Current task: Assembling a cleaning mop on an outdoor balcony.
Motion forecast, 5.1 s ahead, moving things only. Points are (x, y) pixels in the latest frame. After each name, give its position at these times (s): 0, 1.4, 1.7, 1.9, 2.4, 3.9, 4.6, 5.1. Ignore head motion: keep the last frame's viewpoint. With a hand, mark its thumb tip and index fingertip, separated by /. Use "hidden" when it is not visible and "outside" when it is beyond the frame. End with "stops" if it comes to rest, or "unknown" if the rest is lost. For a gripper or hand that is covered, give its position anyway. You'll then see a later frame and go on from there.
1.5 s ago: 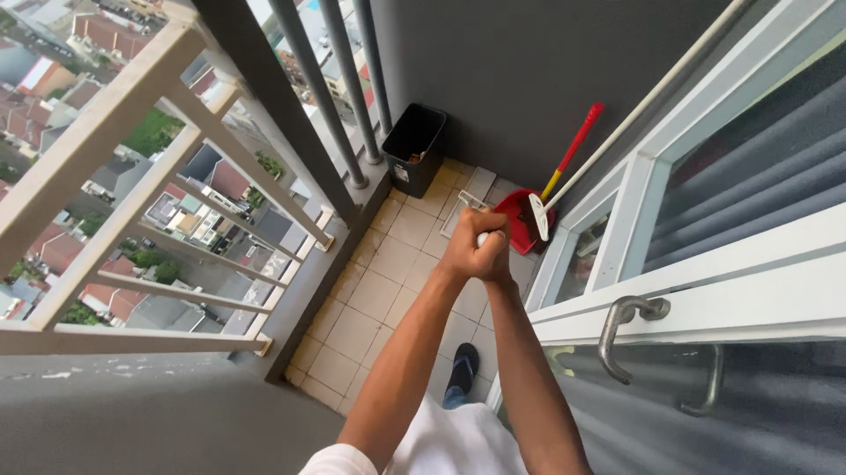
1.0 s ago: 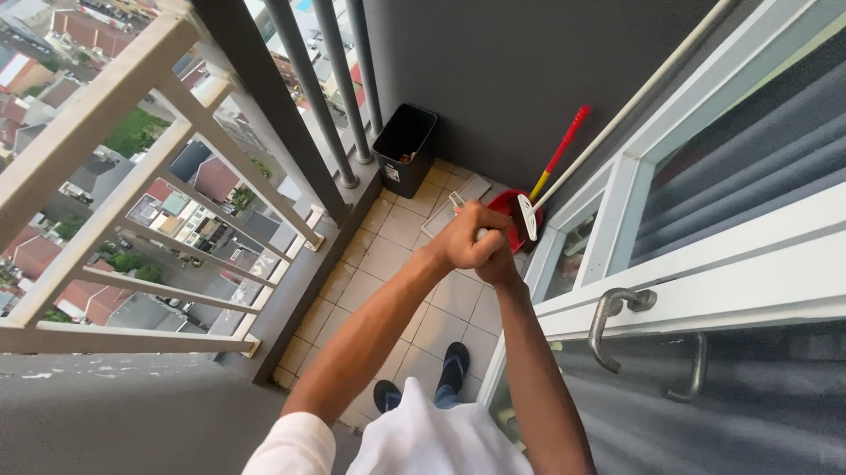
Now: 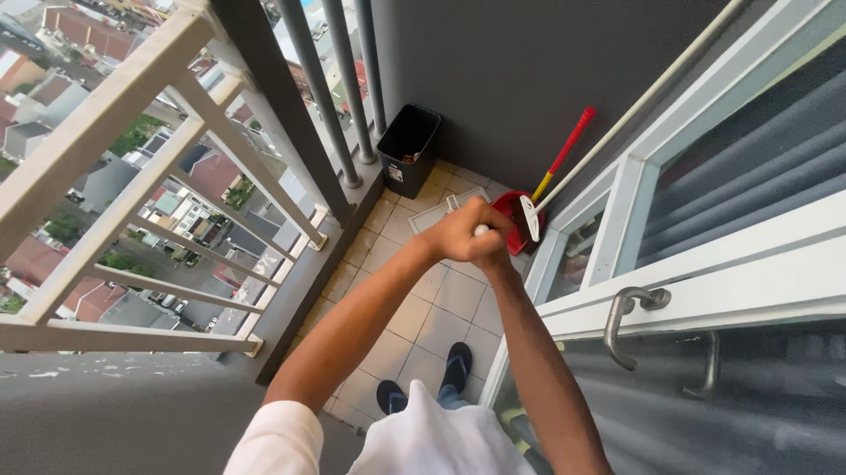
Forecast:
white flat mop: (446, 210) (437, 207) (434, 213) (434, 213) (429, 210) (428, 219) (424, 217) (419, 213)
left hand: (492, 241)/(487, 242) (509, 210)/(495, 228) (510, 211)/(497, 226) (509, 209)/(497, 223) (502, 194)/(491, 209) (511, 191)/(499, 213) (498, 189)/(480, 208) (488, 196)/(473, 213)
right hand: (465, 234)/(465, 226) (474, 215)/(479, 205) (473, 219)/(475, 207) (466, 220)/(471, 202) (452, 214)/(456, 196) (464, 215)/(472, 200) (464, 215)/(466, 203) (451, 222)/(458, 206)

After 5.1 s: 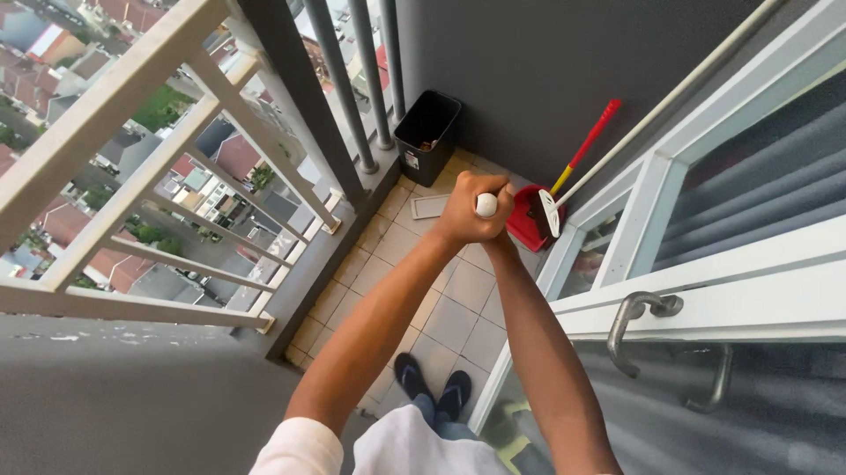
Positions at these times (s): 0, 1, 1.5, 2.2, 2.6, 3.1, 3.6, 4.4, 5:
left hand: (509, 190)/(493, 207) (511, 184)/(490, 204) (529, 197)/(519, 212) (516, 199)/(497, 218) (511, 214)/(495, 229) (518, 206)/(506, 224) (522, 204)/(514, 217) (514, 212)/(502, 228) (514, 207)/(500, 230)
right hand: (469, 216)/(476, 200) (474, 205)/(485, 191) (482, 209)/(502, 192) (481, 206)/(493, 191) (490, 207)/(488, 200) (491, 206)/(503, 194) (497, 200)/(502, 189) (498, 201)/(488, 200) (504, 200)/(501, 190)

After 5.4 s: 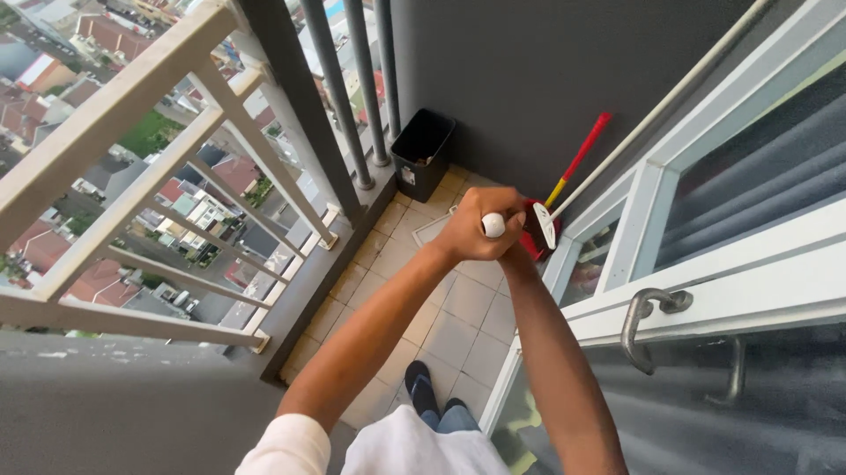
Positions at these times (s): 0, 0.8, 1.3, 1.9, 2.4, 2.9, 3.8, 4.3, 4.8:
white flat mop: (439, 227) (448, 222) (447, 216) (445, 220) (441, 226) (447, 222) (450, 210) (454, 205) (446, 227)
left hand: (521, 213)/(515, 221) (528, 198)/(508, 223) (515, 198)/(501, 220) (524, 197)/(514, 219) (522, 197)/(508, 223) (522, 196)/(508, 222) (521, 197)/(510, 220) (527, 206)/(514, 229) (531, 194)/(516, 221)
right hand: (498, 209)/(492, 208) (503, 205)/(489, 206) (493, 206)/(485, 207) (502, 202)/(488, 203) (474, 207)/(489, 191) (500, 202)/(490, 202) (489, 211)/(506, 195) (500, 213)/(508, 199) (485, 217)/(510, 196)

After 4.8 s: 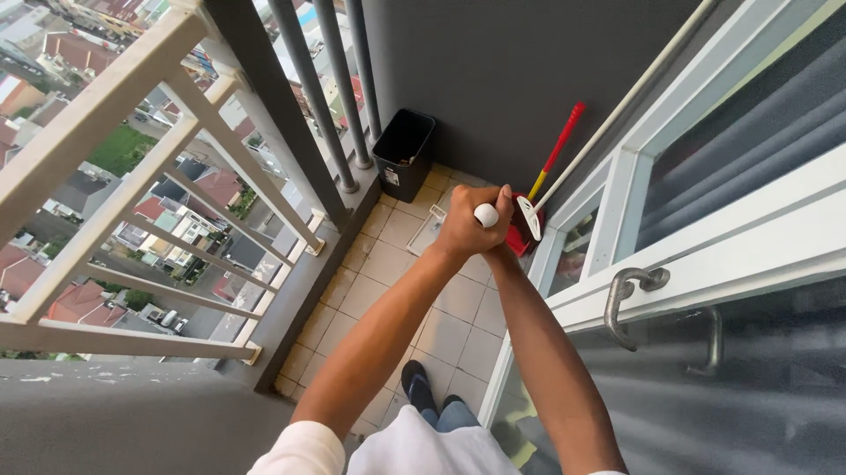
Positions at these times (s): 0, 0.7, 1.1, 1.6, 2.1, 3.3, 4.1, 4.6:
white flat mop: (431, 228) (431, 209) (433, 211) (429, 208) (425, 228) (424, 209) stops
left hand: (511, 190)/(498, 218) (498, 194)/(488, 220) (494, 193)/(481, 220) (493, 195)/(484, 218) (503, 193)/(489, 216) (488, 184)/(471, 208) (480, 197)/(464, 218) (484, 192)/(470, 213)
right hand: (471, 216)/(493, 194) (470, 217)/(473, 204) (468, 214)/(475, 199) (469, 214)/(481, 199) (466, 209)/(467, 196) (468, 216)/(464, 202) (453, 214)/(458, 201) (477, 212)/(467, 203)

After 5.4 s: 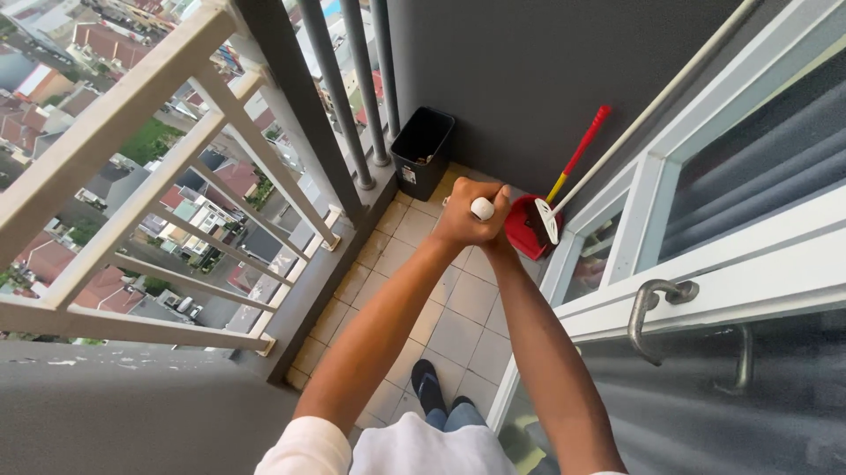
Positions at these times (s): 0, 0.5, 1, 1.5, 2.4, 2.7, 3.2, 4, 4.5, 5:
white flat mop: (446, 203) (446, 196) (448, 197) (487, 205) (456, 199) (460, 197) (456, 201) (449, 216) (449, 217) (450, 210)
left hand: (507, 192)/(489, 213) (503, 190)/(485, 210) (503, 202)/(486, 216) (513, 202)/(495, 217) (507, 216)/(485, 220) (512, 209)/(495, 216) (515, 208)/(504, 219) (520, 221)/(511, 225) (517, 227)/(497, 223) (513, 226)/(495, 224)
right hand: (472, 220)/(469, 205) (465, 216)/(468, 211) (479, 217)/(478, 204) (478, 204)/(478, 201) (467, 215)/(467, 209) (478, 210)/(471, 209) (490, 211)/(482, 206) (479, 215)/(478, 203) (484, 223)/(493, 209) (481, 219)/(484, 207)

